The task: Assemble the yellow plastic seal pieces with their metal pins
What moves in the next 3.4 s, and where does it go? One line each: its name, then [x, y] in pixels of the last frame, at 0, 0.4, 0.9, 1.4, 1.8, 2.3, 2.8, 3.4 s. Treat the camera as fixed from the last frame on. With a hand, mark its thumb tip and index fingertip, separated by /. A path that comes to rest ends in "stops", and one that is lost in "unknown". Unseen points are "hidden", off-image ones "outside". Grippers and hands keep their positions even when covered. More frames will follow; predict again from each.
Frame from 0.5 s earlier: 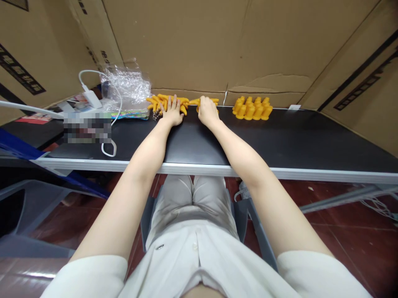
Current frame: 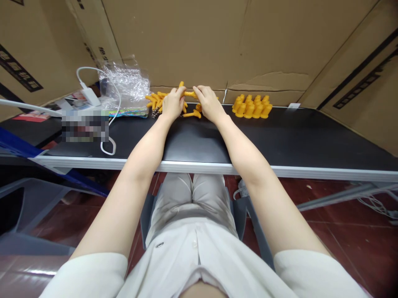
yellow T-handle with metal spiral: [185, 93] [188, 97] [189, 99] [189, 100] [190, 100] [189, 100] [192, 107] [172, 92]
yellow flared plastic sleeve: [201, 96] [205, 99] [208, 98] [208, 99] [208, 100] [207, 100] [207, 99] [214, 96]
left hand: [183, 98]/[187, 88] [185, 101]/[188, 93] [188, 103]/[189, 97] [187, 103]/[189, 97] [187, 104]/[189, 98] [185, 104]/[190, 99] [192, 112]/[190, 112] [175, 97]/[177, 88]
right hand: [199, 98]/[189, 89] [202, 98]/[199, 94] [206, 97]/[201, 92] [208, 103]/[202, 93] [203, 103]/[200, 96] [204, 102]/[199, 96] [208, 99]/[199, 94] [212, 93]/[208, 89]

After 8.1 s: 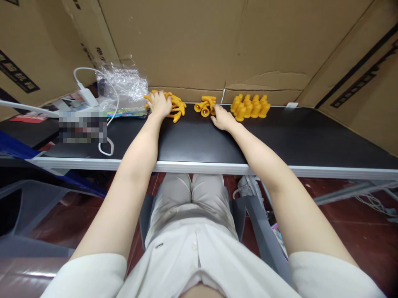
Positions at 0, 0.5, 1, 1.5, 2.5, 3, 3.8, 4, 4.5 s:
yellow T-handle with metal spiral: [209, 99] [210, 100] [199, 98] [198, 99] [198, 102] [199, 103] [199, 107] [199, 106] [200, 102]
yellow flared plastic sleeve: [213, 110] [223, 105] [216, 101] [216, 101] [216, 100] [215, 104] [215, 104] [215, 106] [218, 101]
left hand: [171, 96]/[166, 92] [180, 95]/[179, 83] [194, 102]/[201, 86] [194, 104]/[201, 84] [197, 108]/[197, 96] [194, 108]/[196, 89] [204, 112]/[200, 109] [197, 113]/[195, 103] [198, 109]/[198, 98]
right hand: [212, 117]/[211, 108] [224, 109]/[220, 99] [212, 105]/[211, 95] [212, 103]/[210, 100] [213, 98]/[212, 100] [211, 107]/[209, 100] [214, 104]/[208, 103] [213, 110]/[208, 105] [217, 97]/[211, 100]

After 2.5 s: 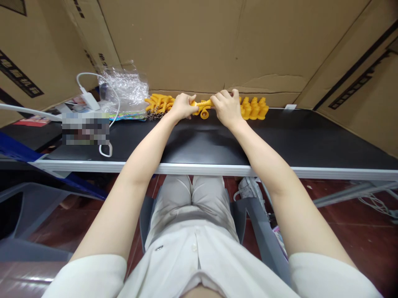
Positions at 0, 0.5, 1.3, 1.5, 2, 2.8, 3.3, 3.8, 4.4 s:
yellow T-handle with metal spiral: [197, 105] [199, 105] [198, 110] [198, 109] [199, 104] [194, 119] [188, 101] [174, 98] [160, 96]
yellow flared plastic sleeve: [215, 103] [214, 107] [214, 107] [214, 109] [216, 103] [209, 110] [256, 90] [256, 112] [242, 105]
left hand: [196, 111]/[196, 99] [193, 110]/[195, 93] [204, 115]/[199, 111] [196, 115]/[194, 106] [197, 112]/[198, 101] [196, 122]/[196, 126] [190, 106]/[192, 105] unknown
right hand: [212, 101]/[211, 103] [210, 110]/[208, 103] [213, 107]/[207, 105] [212, 112]/[207, 108] [216, 100]/[210, 103] [212, 109]/[204, 108] [250, 93]/[254, 89] [252, 113]/[257, 108] [235, 105]/[235, 103]

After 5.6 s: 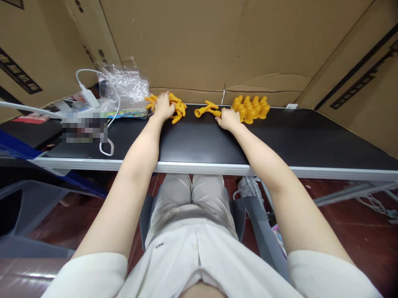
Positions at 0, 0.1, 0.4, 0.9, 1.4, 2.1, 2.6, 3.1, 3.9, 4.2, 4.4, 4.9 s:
yellow T-handle with metal spiral: [210, 106] [211, 107] [214, 98] [196, 97] [199, 102] [196, 106] [200, 99] [200, 102] [197, 104] [201, 102] [201, 102] [193, 110]
yellow flared plastic sleeve: [221, 114] [222, 114] [226, 102] [216, 98] [217, 104] [215, 102] [217, 103] [218, 104] [214, 108] [215, 106] [216, 106] [225, 99]
left hand: [173, 106]/[171, 91] [176, 106]/[176, 90] [190, 108]/[194, 91] [196, 106]/[198, 90] [194, 106]/[198, 93] [196, 110]/[196, 103] [196, 105]/[203, 86] [197, 106]/[200, 89] [195, 109]/[196, 93] [195, 106]/[202, 86] [196, 107]/[202, 87] [190, 113]/[189, 103]
right hand: [217, 118]/[222, 112] [219, 117]/[222, 112] [227, 106]/[223, 102] [217, 100]/[212, 90] [214, 106]/[211, 100] [216, 103]/[210, 101] [214, 106]/[210, 100] [215, 105]/[211, 103] [212, 109]/[209, 106] [213, 108]/[209, 103] [214, 107]/[209, 105] [222, 101]/[221, 97]

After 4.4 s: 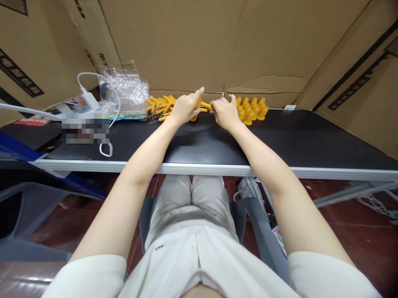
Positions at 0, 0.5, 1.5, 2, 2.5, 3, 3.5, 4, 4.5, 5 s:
yellow T-handle with metal spiral: [200, 104] [193, 112] [168, 90] [163, 95] hidden hidden hidden hidden hidden hidden
yellow flared plastic sleeve: [215, 108] [224, 101] [230, 109] [230, 114] [229, 113] hidden hidden hidden hidden hidden
yellow T-handle with metal spiral: [200, 110] [200, 110] [200, 110] [200, 110] [193, 109] [205, 112] [203, 95] [192, 100] [195, 101] [185, 97]
yellow flared plastic sleeve: [193, 117] [193, 117] [193, 117] [193, 117] [202, 114] [215, 115] [216, 101] [207, 102] [208, 105] [211, 104]
left hand: [195, 108]/[201, 90] [190, 115]/[189, 105] [176, 98]/[176, 89] [172, 106]/[169, 94] [174, 107]/[173, 103] [179, 105]/[175, 99] [185, 106]/[184, 89] [191, 103]/[195, 91] [195, 101]/[198, 97] [184, 103]/[187, 95]
right hand: [213, 108]/[209, 107] [221, 103]/[220, 99] [230, 111]/[229, 106] [225, 112]/[224, 106] [196, 117]/[193, 110] [210, 117]/[213, 110] [215, 106]/[213, 97] [208, 105]/[202, 99] [205, 108]/[203, 102] [208, 105]/[207, 102]

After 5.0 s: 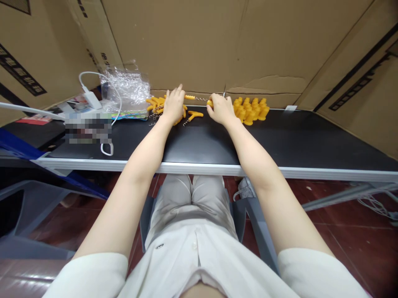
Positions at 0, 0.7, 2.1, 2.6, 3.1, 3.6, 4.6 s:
yellow T-handle with metal spiral: [186, 97] [158, 102] [177, 85] [180, 100] [186, 104] stops
yellow flared plastic sleeve: [212, 103] [224, 115] [223, 116] [221, 115] [218, 105] [215, 103] [208, 104]
left hand: [185, 103]/[188, 94] [166, 112]/[168, 104] [179, 91]/[177, 86] [179, 106]/[180, 100] [183, 109]/[184, 103] [182, 110]/[184, 103] [185, 110]/[188, 105]
right hand: [209, 105]/[208, 102] [225, 112]/[224, 109] [222, 119]/[224, 113] [219, 118]/[222, 109] [217, 110]/[217, 104] [212, 107]/[210, 101] [205, 106]/[209, 103]

